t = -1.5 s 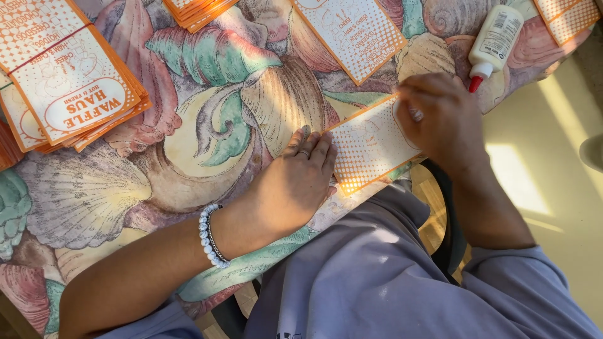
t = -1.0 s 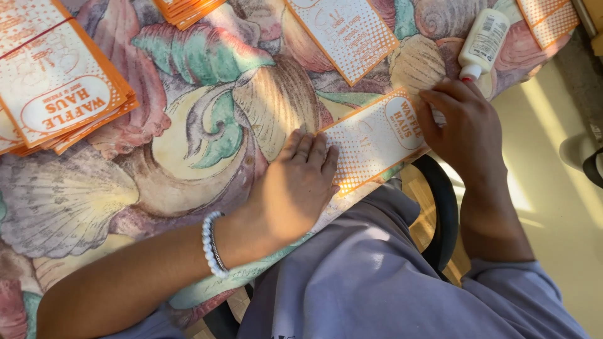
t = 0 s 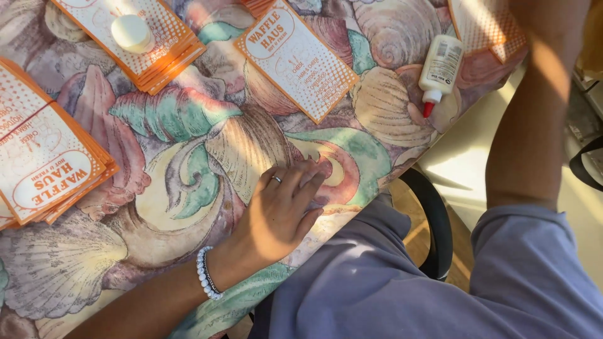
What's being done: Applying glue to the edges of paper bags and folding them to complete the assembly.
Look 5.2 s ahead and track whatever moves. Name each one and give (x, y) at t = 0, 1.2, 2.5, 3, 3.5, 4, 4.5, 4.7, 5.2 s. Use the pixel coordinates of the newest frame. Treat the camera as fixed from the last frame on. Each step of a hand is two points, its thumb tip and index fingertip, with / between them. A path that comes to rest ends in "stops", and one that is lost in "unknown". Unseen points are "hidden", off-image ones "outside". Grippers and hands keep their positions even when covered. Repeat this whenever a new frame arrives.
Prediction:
orange and white Waffle Haus paper bag: (297, 60) (297, 60) (309, 86) (318, 94) (316, 93) (305, 91) stops
white glue bottle with red nozzle: (440, 69) (440, 69) (440, 69) (449, 64) (437, 69) (348, 95) (400, 68) (399, 116) (376, 130)
left hand: (325, 210)/(324, 176) (310, 151)/(307, 113) (285, 112)/(283, 112) (303, 137)/(299, 106) (304, 143)/(325, 108) (319, 146)/(330, 104) (315, 146)/(326, 106) (310, 151)/(332, 124) (306, 159)/(332, 128)
right hand: outside (389, 48)/(402, 20) (335, 138)/(323, 90) (424, 54)/(474, 31) (451, 59)/(469, 62) (341, 121)/(362, 65) (385, 75)/(379, 59) (368, 125)/(390, 105) (351, 141)/(411, 113)

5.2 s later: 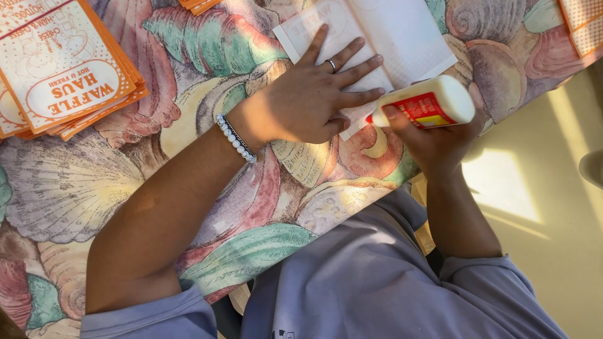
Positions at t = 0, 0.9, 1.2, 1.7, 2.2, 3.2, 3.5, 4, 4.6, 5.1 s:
orange and white Waffle Haus paper bag: (367, 47) (358, 49) (358, 49) (356, 49) (356, 50) (355, 51) (355, 53) (355, 52) (355, 51) (350, 62)
white glue bottle with red nozzle: (426, 105) (438, 103) (420, 119) (422, 131) (451, 97) (431, 108) (430, 113) (450, 92) (451, 90) (504, 70)
left hand: (349, 122)/(383, 92) (352, 126)/(383, 86) (356, 127)/(382, 86) (357, 129)/(381, 86) (356, 130)/(383, 86) (354, 127)/(382, 86) (353, 129)/(382, 85) (354, 129)/(382, 85) (354, 127)/(383, 84) (368, 138)/(385, 87)
right hand: (396, 112)/(473, 91) (409, 96)/(448, 95) (396, 114)/(414, 125) (394, 129)/(467, 135) (432, 89)/(467, 101) (407, 100)/(433, 120) (407, 106)/(443, 118) (428, 81)/(461, 109) (429, 83)/(452, 102) (487, 61)/(535, 70)

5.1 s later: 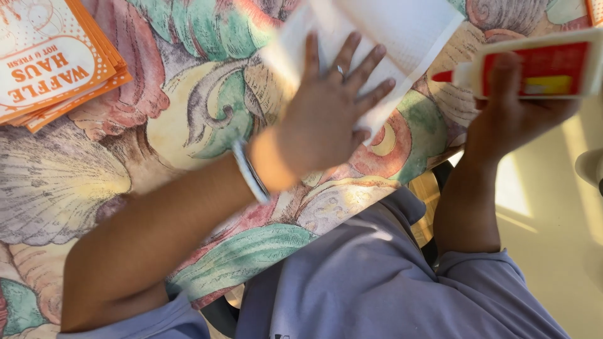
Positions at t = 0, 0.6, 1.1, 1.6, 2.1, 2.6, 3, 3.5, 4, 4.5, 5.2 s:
orange and white Waffle Haus paper bag: (363, 52) (357, 59) (354, 67) stops
white glue bottle with red nozzle: (532, 70) (555, 91) (426, 152) (416, 167) (417, 164) (428, 160) (451, 137) (464, 127) (474, 120) (489, 109) (535, 83)
left hand: (377, 136)/(398, 81) (410, 111)/(419, 53) (358, 143)/(379, 102) stops
right hand: (510, 58)/(559, 70) (545, 83)/(547, 84) (383, 150)/(419, 133) (374, 160)/(415, 146) (377, 156)/(415, 141) (389, 148)/(425, 138) (419, 123)/(475, 94) (428, 113)/(495, 89) (440, 110)/(488, 87) (456, 101)/(492, 103) (502, 73)/(527, 89)

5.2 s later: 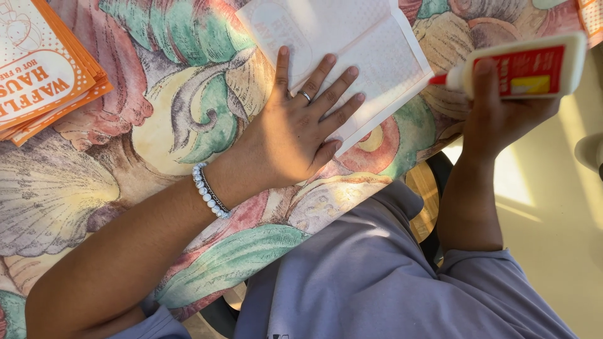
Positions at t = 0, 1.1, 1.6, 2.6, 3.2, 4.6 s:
orange and white Waffle Haus paper bag: (337, 64) (339, 64) (339, 58) (336, 138) (358, 145) (367, 125)
white glue bottle with red nozzle: (520, 70) (521, 31) (493, 10) (510, 17) stops
left hand: (340, 143)/(362, 98) (342, 143)/(362, 99) (339, 146)/(361, 115) (297, 37)/(318, 69) (338, 111)/(345, 108) (341, 84)/(340, 71)
right hand: (487, 61)/(512, 76) (505, 25)/(510, 37) outside (379, 98)/(386, 89) (426, 89)/outside (432, 75)/outside

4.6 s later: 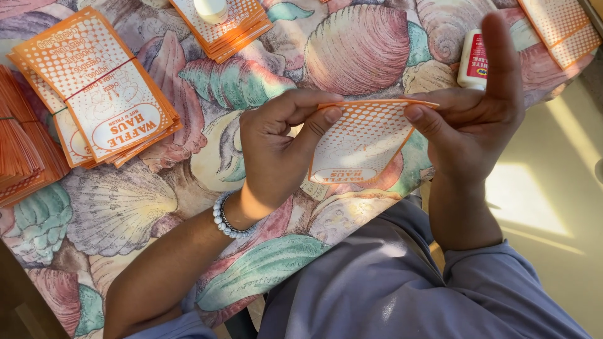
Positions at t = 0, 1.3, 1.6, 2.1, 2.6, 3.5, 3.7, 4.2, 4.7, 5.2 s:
orange and white Waffle Haus paper bag: (362, 139) (370, 120) (371, 118) (372, 123) (366, 128) (367, 129) (365, 131) (367, 124) (386, 140) (394, 143)
left hand: (337, 109)/(336, 101) (330, 112)/(324, 108) (321, 106)/(318, 103) (318, 108)/(320, 105) (353, 164)/(351, 126) (334, 156)/(327, 124) (333, 158)/(329, 122) (343, 176)/(342, 135) (389, 221)/(385, 189) (403, 190)/(407, 178)
right hand: (410, 103)/(498, 30) (398, 106)/(439, 50) (419, 93)/(469, 43) (418, 91)/(454, 50) (383, 90)/(385, 84) (415, 85)/(404, 83) (351, 122)/(337, 115) (441, 116)/(444, 98) (396, 180)/(417, 137) (421, 194)/(405, 183)

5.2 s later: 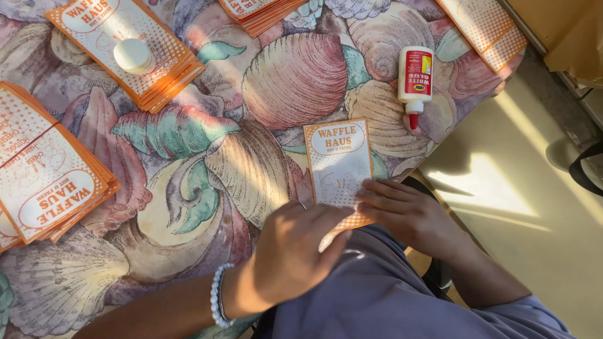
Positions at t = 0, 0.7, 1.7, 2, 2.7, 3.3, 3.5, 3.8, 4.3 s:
orange and white Waffle Haus paper bag: (340, 174) (438, 11) (468, 9) hidden hidden hidden hidden hidden hidden
small stack of Waffle Haus paper bags: (485, 30) (485, 30) (470, 14) (484, 14) (224, 110) (230, 85) (229, 85) (222, 85) (232, 86)
left hand: (348, 229)/(352, 214) (311, 172)/(315, 165) (315, 176)/(317, 173) (317, 177)/(317, 175) (260, 128)/(235, 98) (214, 117)/(215, 132) (218, 118)/(214, 134) (189, 110)/(191, 99) (194, 117)/(188, 96)
right hand: (376, 217)/(360, 207) outside (472, 49)/(486, 41) (487, 36)/(498, 15) (282, 162)/(276, 132) (268, 87)/(270, 58) (265, 84)/(270, 58) (281, 74)/(277, 42) (276, 71)/(280, 41)

